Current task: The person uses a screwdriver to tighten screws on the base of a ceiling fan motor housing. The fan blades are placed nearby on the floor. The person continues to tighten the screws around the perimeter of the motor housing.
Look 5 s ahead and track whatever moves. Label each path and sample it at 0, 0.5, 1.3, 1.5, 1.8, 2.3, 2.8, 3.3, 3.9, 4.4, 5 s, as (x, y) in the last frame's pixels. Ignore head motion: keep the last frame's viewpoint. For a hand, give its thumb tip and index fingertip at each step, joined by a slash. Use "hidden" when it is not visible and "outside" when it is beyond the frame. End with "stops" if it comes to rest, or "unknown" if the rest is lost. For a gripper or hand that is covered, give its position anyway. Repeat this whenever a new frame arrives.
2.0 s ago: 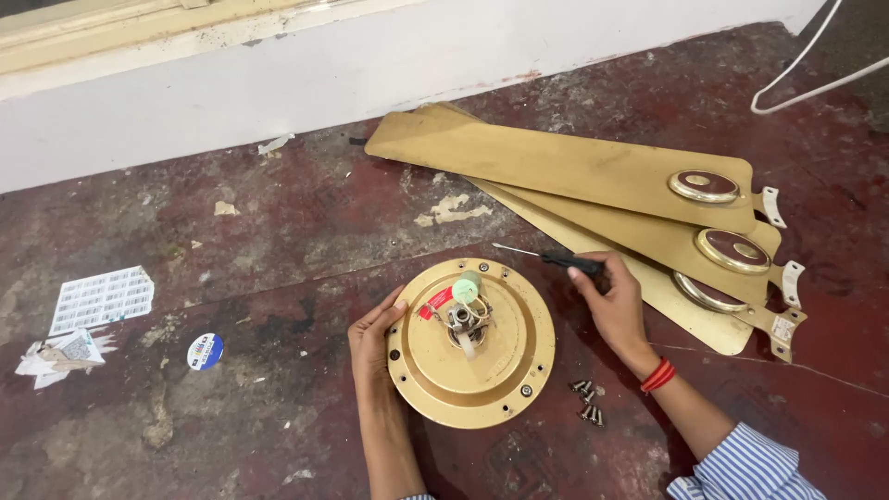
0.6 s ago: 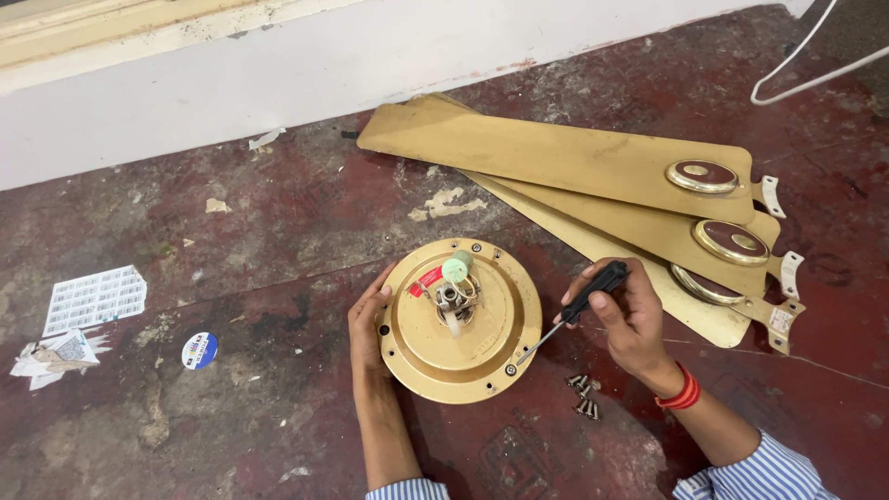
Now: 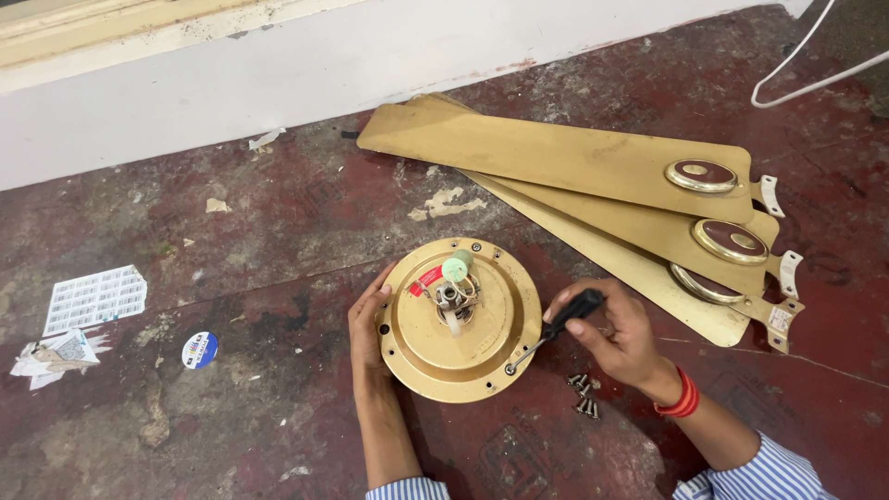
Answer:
black-handled screwdriver: (557, 325) (551, 353) (552, 365) (552, 367) (559, 337) (559, 343) (551, 358) (552, 367) (560, 352) (552, 357) (556, 367)
right hand: (569, 325)/(566, 299) (546, 374)/(569, 325) (549, 384)/(567, 340) (552, 389)/(572, 348) (571, 342)/(579, 310) (576, 351)/(565, 312) (552, 376)/(546, 330) (542, 393)/(556, 348) (568, 363)/(570, 326) (555, 372)/(557, 331) (547, 387)/(565, 349)

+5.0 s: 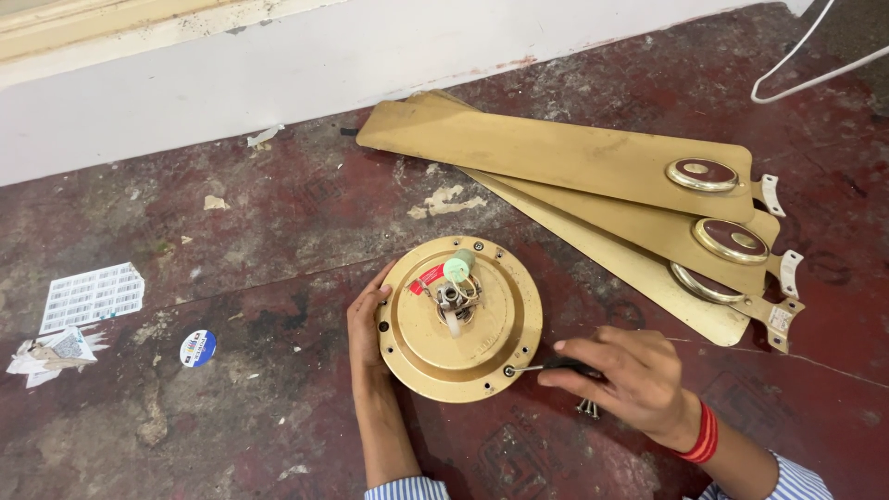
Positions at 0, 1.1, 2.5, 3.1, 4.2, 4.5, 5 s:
black-handled screwdriver: (556, 365) (567, 344) (547, 368) (558, 365) (544, 371) (551, 364) (570, 364)
right hand: (547, 386)/(565, 347) (580, 363)/(580, 321) (546, 388)/(554, 353) (548, 369)/(570, 341) (560, 380)/(563, 363) (546, 383)/(557, 339) (553, 364)/(582, 357)

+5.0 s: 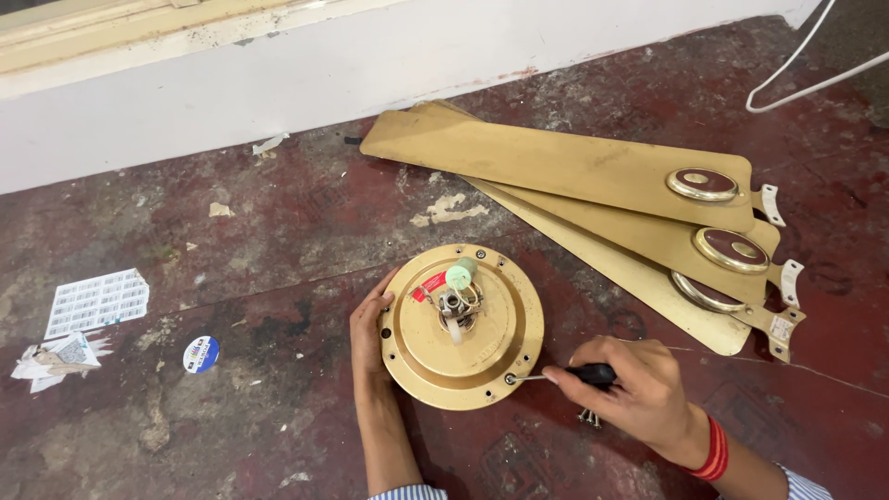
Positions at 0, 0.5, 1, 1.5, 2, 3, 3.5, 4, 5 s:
black-handled screwdriver: (571, 374) (578, 361) (567, 373) (561, 387) (572, 382) (564, 388) (559, 391) (563, 399) (571, 361)
right hand: (554, 373)/(583, 366) (586, 370)/(596, 341) (577, 385)/(581, 364) (569, 405)/(579, 383) (559, 380)/(606, 385) (571, 400)/(579, 381) (563, 417)/(578, 386) (548, 392)/(596, 407) (587, 375)/(584, 344)

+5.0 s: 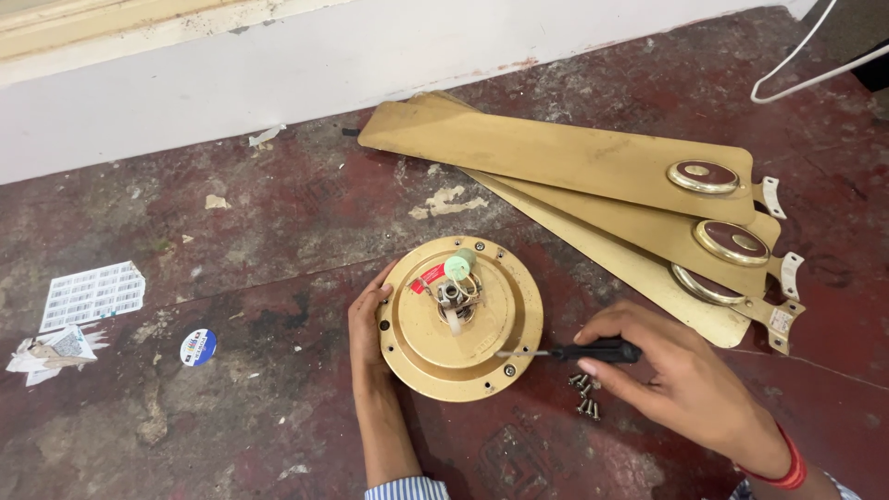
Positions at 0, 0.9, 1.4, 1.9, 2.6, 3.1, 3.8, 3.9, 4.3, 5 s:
black-handled screwdriver: (571, 353) (564, 363) (559, 379) (565, 364) (566, 372) (562, 386) (545, 370) (545, 372) (544, 365) (551, 354)
right hand: (587, 368)/(584, 336) (575, 375)/(578, 353) (547, 385)/(583, 377) (568, 354)/(593, 361) (571, 367)/(593, 364) (560, 390)/(580, 381) (556, 391)/(532, 356) (551, 388)/(533, 360) (549, 380)/(549, 346) (556, 371)/(564, 328)

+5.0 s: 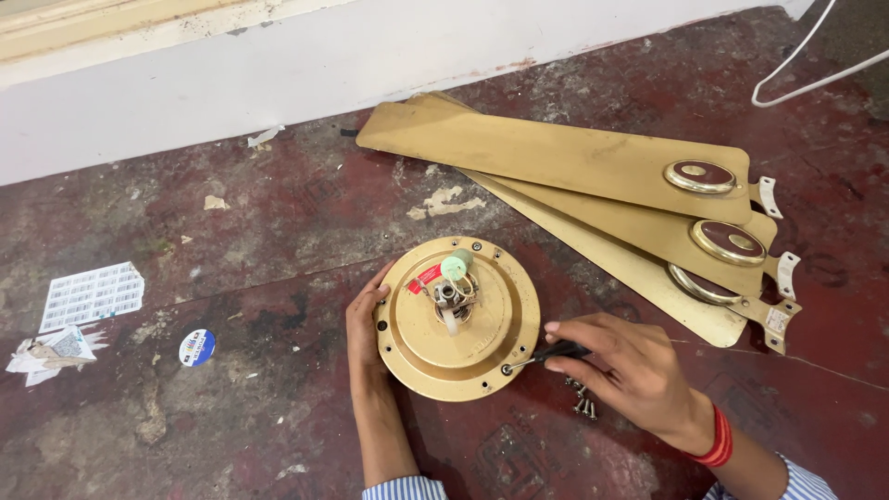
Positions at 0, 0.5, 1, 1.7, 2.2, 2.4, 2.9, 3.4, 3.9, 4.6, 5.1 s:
black-handled screwdriver: (547, 353) (546, 358) (548, 356) (546, 353) (534, 367) (534, 355) (532, 348) (536, 346) (532, 338) (546, 344) (549, 336)
right hand: (552, 370)/(559, 327) (549, 375)/(554, 323) (542, 373)/(556, 316) (551, 366)/(553, 311) (536, 380)/(539, 351) (530, 366)/(534, 336) (519, 359)/(529, 328) (516, 332)/(535, 321) (542, 329)/(527, 296) (538, 347)/(549, 320) (563, 340)/(550, 290)

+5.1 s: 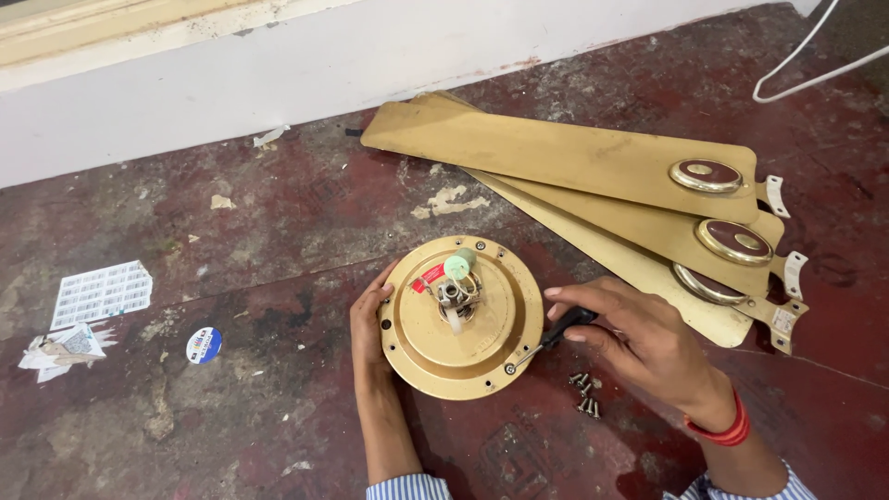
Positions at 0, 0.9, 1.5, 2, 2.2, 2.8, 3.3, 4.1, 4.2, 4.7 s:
black-handled screwdriver: (551, 335) (542, 349) (547, 345) (550, 326) (590, 276) (578, 322) (547, 331) (538, 341) (536, 343) (539, 359)
right hand: (566, 338)/(553, 288) (556, 363)/(529, 327) (538, 338)/(548, 308) (555, 327)/(552, 294) (664, 241)/(639, 243) (605, 289)/(591, 258) (555, 328)/(544, 287) (539, 351)/(532, 301) (543, 347)/(530, 302) (538, 375)/(530, 337)

